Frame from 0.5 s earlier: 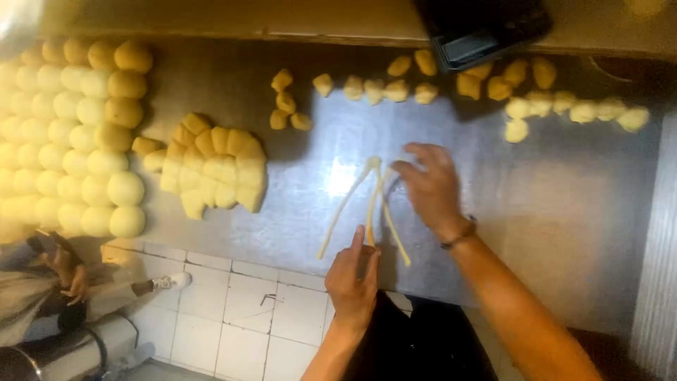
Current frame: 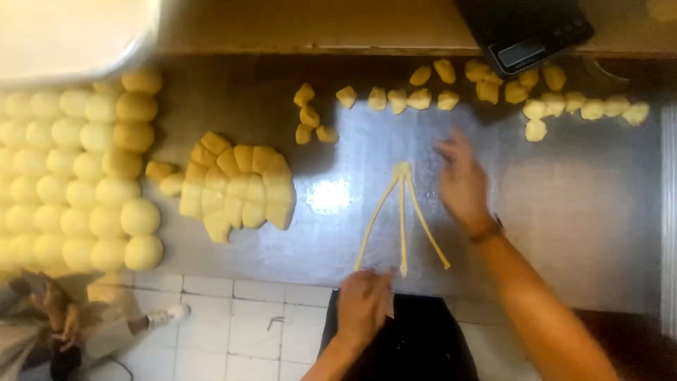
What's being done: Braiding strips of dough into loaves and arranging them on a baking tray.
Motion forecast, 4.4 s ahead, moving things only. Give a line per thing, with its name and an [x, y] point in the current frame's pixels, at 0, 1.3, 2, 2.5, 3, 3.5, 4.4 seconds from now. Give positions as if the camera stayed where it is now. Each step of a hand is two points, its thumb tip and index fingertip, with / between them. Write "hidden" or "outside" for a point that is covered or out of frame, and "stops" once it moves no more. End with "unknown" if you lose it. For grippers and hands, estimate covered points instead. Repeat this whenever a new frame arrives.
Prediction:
three-strand dough braid: [402, 206] [400, 179] [400, 182] [399, 187] stops
left hand: [385, 291]/[388, 270] [335, 174]/[332, 170] [350, 191]/[347, 179] [410, 243]/[406, 217] [377, 207]/[376, 199] [373, 214]/[371, 194] [384, 218]/[381, 217]
right hand: [445, 166]/[452, 132] [395, 193]/[407, 183] [396, 204]/[406, 198] [437, 202]/[444, 203] [407, 217]/[416, 208] [390, 229]/[387, 214] [410, 230]/[397, 221]

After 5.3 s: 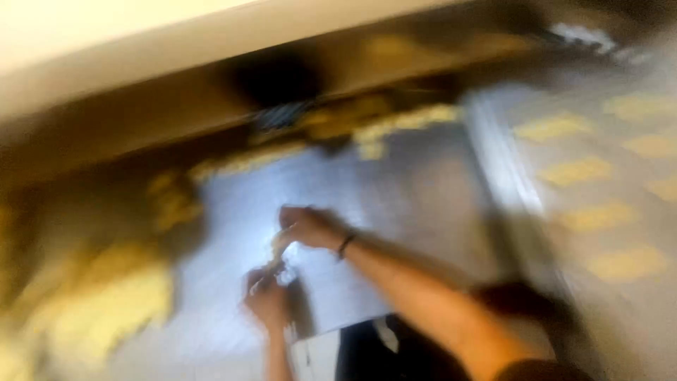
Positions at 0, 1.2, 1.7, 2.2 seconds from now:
three-strand dough braid: [278, 249] outside outside outside
left hand: [277, 275]/[277, 269] outside outside outside
right hand: [279, 239]/[288, 230] outside outside [637, 380]/[637, 364]

